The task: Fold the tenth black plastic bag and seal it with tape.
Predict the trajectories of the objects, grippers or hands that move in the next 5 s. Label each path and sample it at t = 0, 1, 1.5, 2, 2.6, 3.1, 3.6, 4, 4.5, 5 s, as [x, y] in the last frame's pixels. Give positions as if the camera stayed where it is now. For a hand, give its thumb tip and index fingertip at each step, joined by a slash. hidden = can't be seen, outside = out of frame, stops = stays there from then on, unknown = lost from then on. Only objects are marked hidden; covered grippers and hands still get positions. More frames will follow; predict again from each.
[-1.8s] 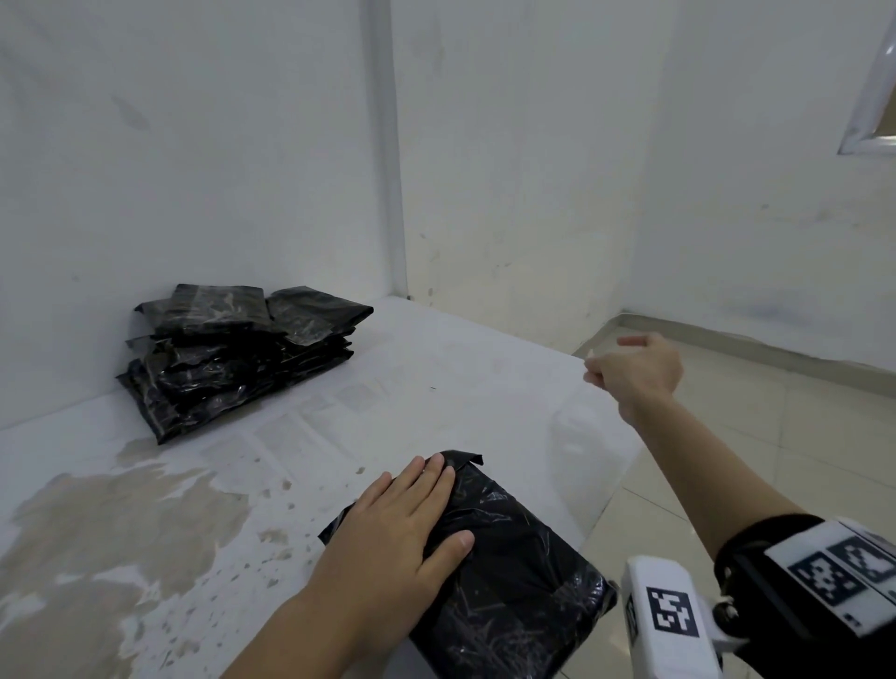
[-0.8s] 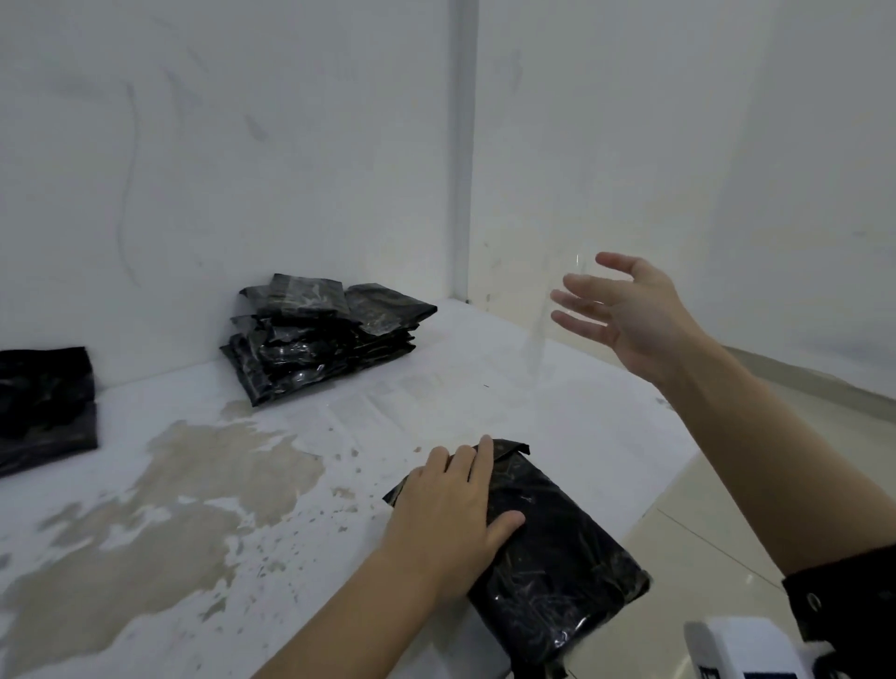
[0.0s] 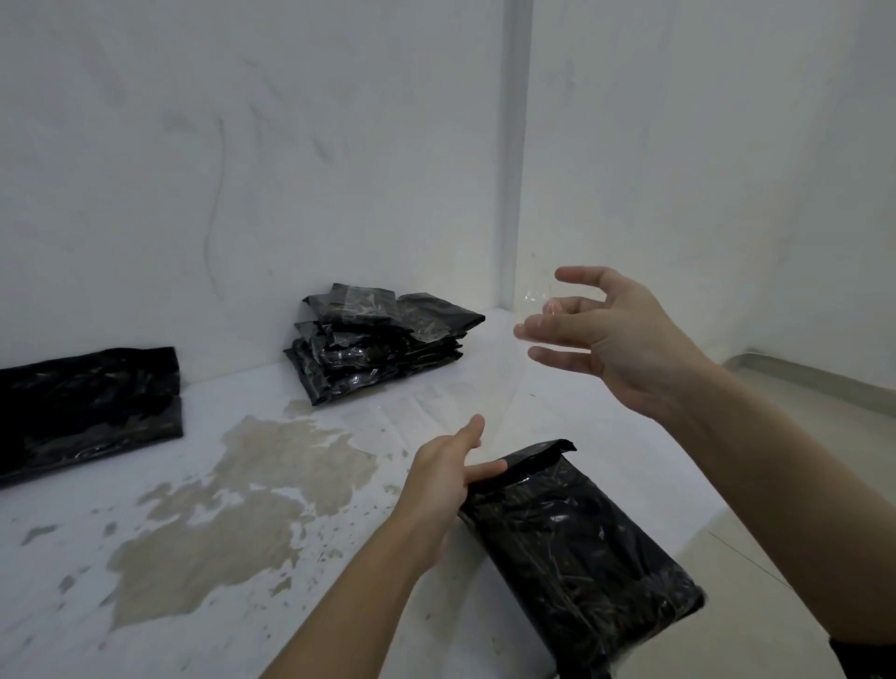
folded black plastic bag: [577, 553] [577, 553] [577, 553] [577, 553] [577, 553] [566, 566] [556, 565] [569, 563] [560, 578] [549, 576]
strip of clear tape: [515, 343] [504, 427] [498, 427] [505, 446] [508, 469] [508, 476] [511, 476] [523, 478] [519, 485] [514, 484]
left hand: [475, 411]/[485, 433] [444, 446]/[464, 464] [436, 446]/[457, 462] [432, 452]/[455, 475] [441, 471]/[445, 497] [456, 481]/[453, 500] [454, 470]/[436, 472] [462, 488]/[470, 485] [477, 473]/[453, 516] [476, 459]/[446, 504]
right hand: [524, 325]/[547, 273] [565, 408]/[587, 363] [568, 405]/[595, 357] [576, 430]/[609, 367] [573, 437]/[612, 371] [572, 445]/[607, 372] [570, 443]/[577, 466] [583, 466]/[574, 472] [562, 461]/[588, 496] [553, 449]/[580, 487]

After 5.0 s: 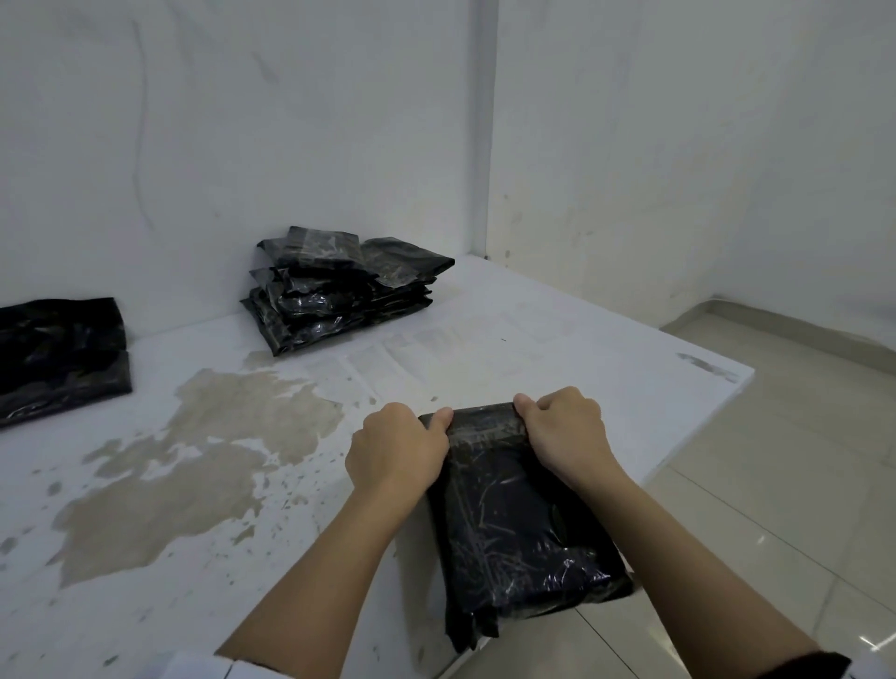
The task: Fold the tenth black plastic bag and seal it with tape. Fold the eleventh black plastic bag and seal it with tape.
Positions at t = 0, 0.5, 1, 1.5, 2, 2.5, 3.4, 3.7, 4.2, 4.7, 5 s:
folded black plastic bag: [515, 511] [523, 514] [520, 515] [519, 516] [431, 444] [368, 326] [313, 221] stops
strip of clear tape: [482, 426] [476, 428] [477, 425] [467, 428] [377, 377] hidden hidden hidden hidden hidden hidden
black plastic bag: [62, 358] [62, 358] [62, 358] [62, 358] [62, 358] [62, 358] [62, 358] [62, 358] [131, 362] [232, 366] [320, 370]
left hand: [444, 402]/[412, 448] [423, 398]/[416, 436] [461, 407]/[415, 444] [453, 431]/[423, 470] [345, 419]/[372, 442] unknown
right hand: [521, 390]/[547, 425] [507, 391]/[529, 414] [494, 396]/[530, 431] [495, 387]/[543, 426] [459, 444]/[494, 408] unknown

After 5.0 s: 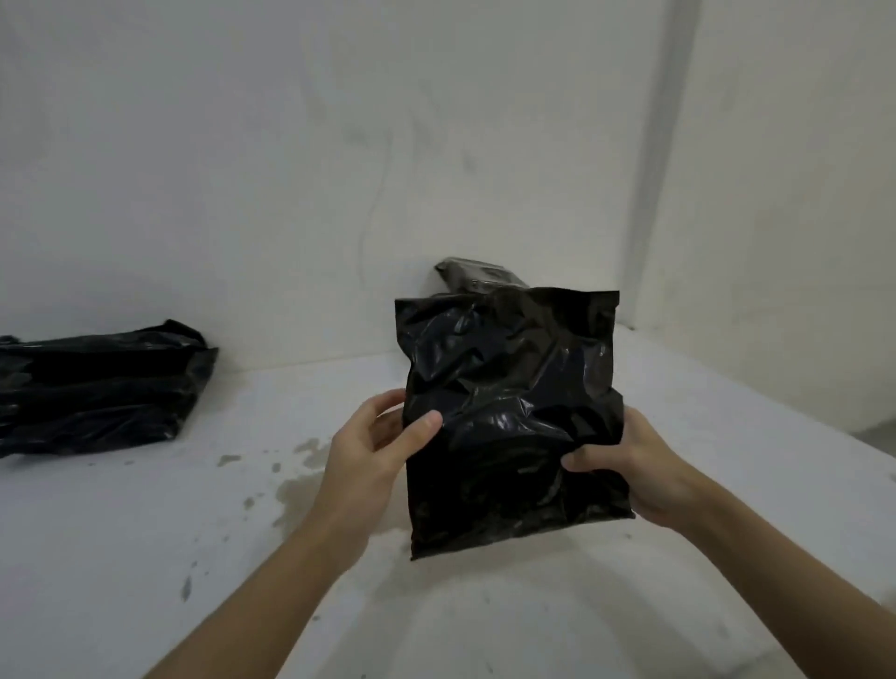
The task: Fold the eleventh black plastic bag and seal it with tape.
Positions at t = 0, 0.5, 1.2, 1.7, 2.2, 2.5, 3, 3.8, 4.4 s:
black plastic bag: [512, 417] [619, 517] [627, 523] [626, 525] [624, 528] [624, 521] [615, 515] [601, 527] [699, 555]
left hand: [442, 419]/[430, 388] [549, 457]/[560, 451] [542, 388]/[552, 380] [539, 380]/[553, 386] [538, 381]/[559, 389] [530, 372]/[556, 393] [534, 371]/[538, 402] [526, 409]/[535, 432] [620, 451]/[643, 477]
right hand: [565, 471]/[548, 413] [680, 455]/[668, 435] [701, 386]/[694, 382] [698, 395]/[698, 382] [706, 394]/[689, 387] [715, 391]/[688, 393] [706, 391]/[681, 390] [682, 436]/[658, 425] [787, 468]/[771, 463]

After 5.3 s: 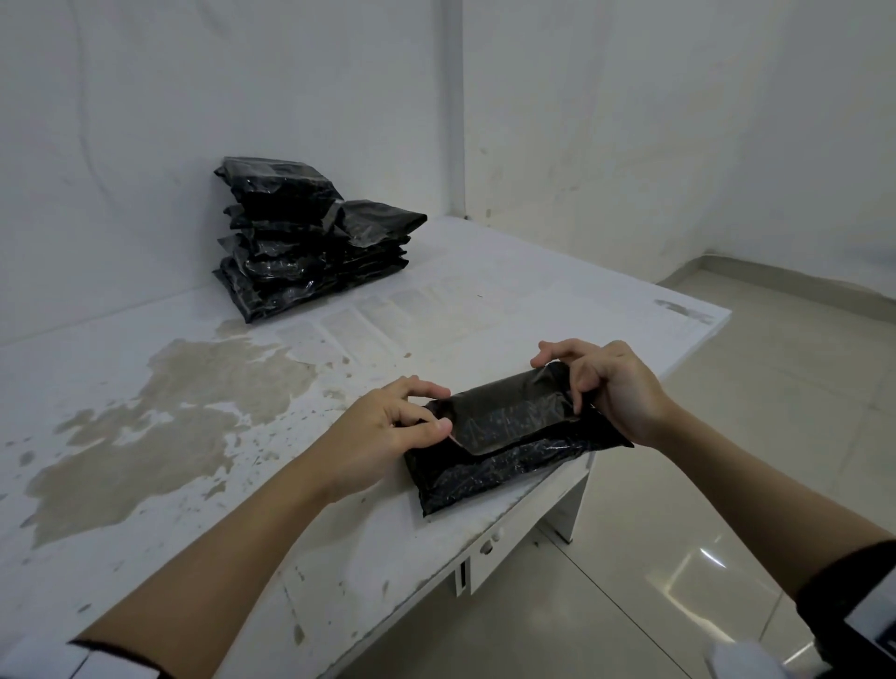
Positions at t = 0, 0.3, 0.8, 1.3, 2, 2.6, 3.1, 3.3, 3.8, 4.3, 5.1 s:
black plastic bag: [510, 437] [511, 439] [505, 433] [500, 435] [500, 434] [519, 423] [501, 417] [493, 421] [497, 414] stops
left hand: [447, 422]/[457, 449] [470, 460]/[459, 467] [444, 459]/[452, 457] [438, 456]/[453, 459] [443, 472]/[469, 475] [502, 425]/[476, 439] [479, 415]/[425, 370] [461, 427]/[437, 368] [493, 446]/[517, 431] [516, 451]/[534, 420] [513, 452]/[513, 440]
right hand: [583, 388]/[573, 409] [565, 397]/[572, 423] [569, 434]/[569, 433] [567, 426]/[552, 427] [590, 423]/[571, 426] [538, 400]/[554, 398] [532, 383]/[519, 348] [533, 384]/[523, 343] [536, 395]/[505, 366] [687, 332]/[713, 320] [703, 333]/[704, 328]

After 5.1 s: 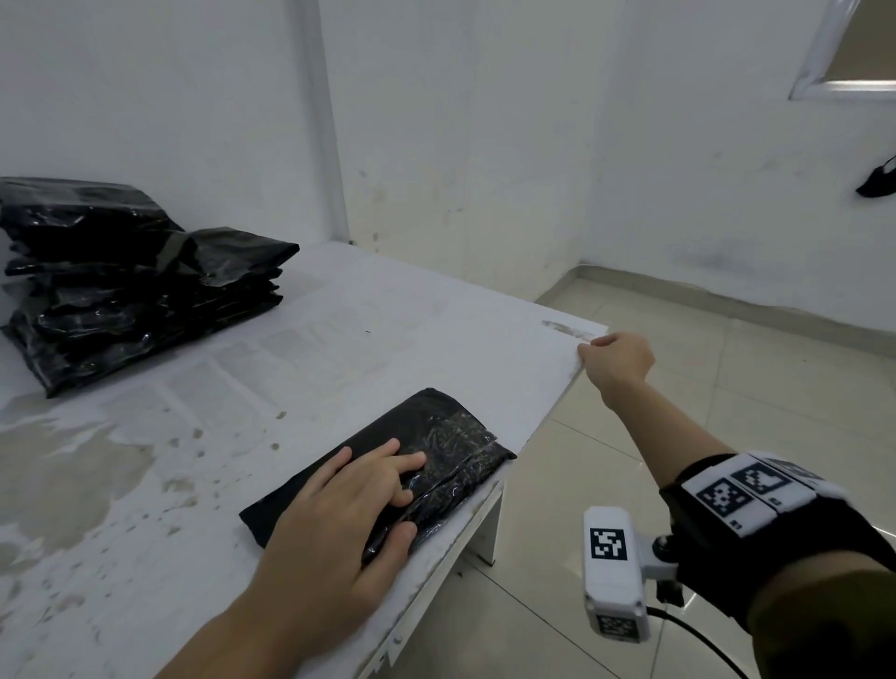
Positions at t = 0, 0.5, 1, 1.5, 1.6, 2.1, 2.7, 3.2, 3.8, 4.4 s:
black plastic bag: [385, 479] [384, 478] [384, 476] [386, 474] [385, 475] [322, 513] [312, 523] stops
strip of clear tape: [585, 342] [572, 338] [524, 301] [507, 208] [498, 211] [377, 228] [205, 388] [227, 394] [323, 502] [318, 527]
left hand: [409, 528]/[408, 515] [408, 527]/[408, 517] [409, 530]/[406, 520] [410, 532]/[408, 514] [410, 532]/[413, 510] [295, 577]/[295, 570] [164, 435]/[256, 488] [204, 478]/[225, 487] [168, 511]/[163, 531] [165, 541]/[165, 569]
right hand: [588, 351]/[587, 346] [560, 328]/[574, 324] [523, 282]/[537, 272] [506, 189]/[513, 182] [494, 190]/[504, 185] [373, 172]/[394, 164] [232, 245]/[250, 235] [233, 297]/[264, 272] [430, 481]/[437, 442] [414, 491]/[443, 438]

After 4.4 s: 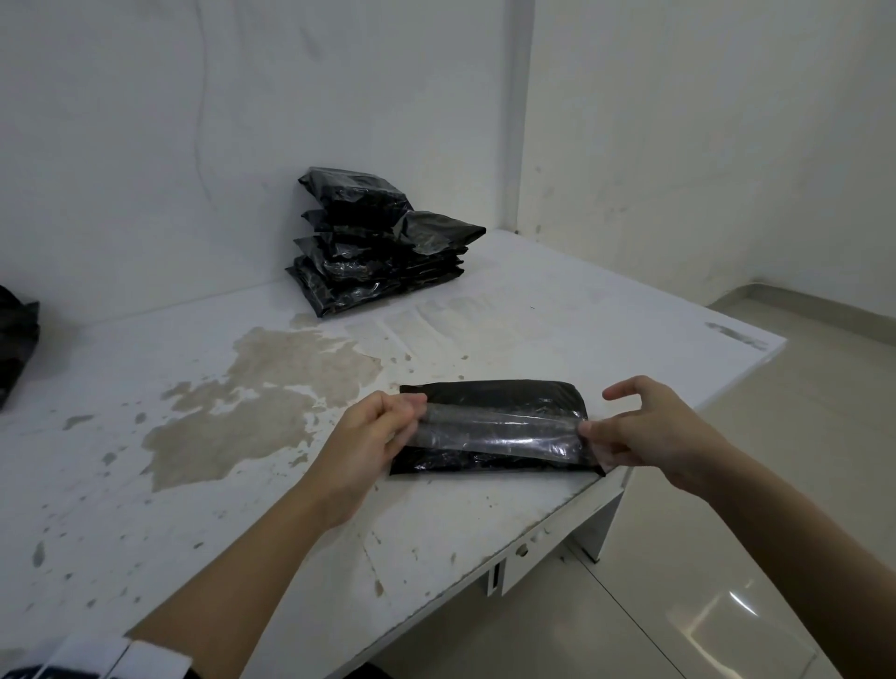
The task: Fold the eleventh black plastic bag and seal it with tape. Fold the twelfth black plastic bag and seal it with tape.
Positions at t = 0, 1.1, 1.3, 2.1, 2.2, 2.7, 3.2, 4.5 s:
left hand: [406, 411]/[410, 425] [387, 455]/[408, 434] [453, 418]/[423, 426] [436, 446]/[419, 420] [438, 437]/[412, 422] [453, 399]/[413, 407] [449, 449]/[418, 437] unknown
right hand: [574, 428]/[601, 397] [600, 485]/[582, 454] [536, 427]/[561, 445] [550, 422]/[572, 447] [558, 427]/[569, 452] [558, 424]/[568, 449] [556, 437]/[565, 445] unknown

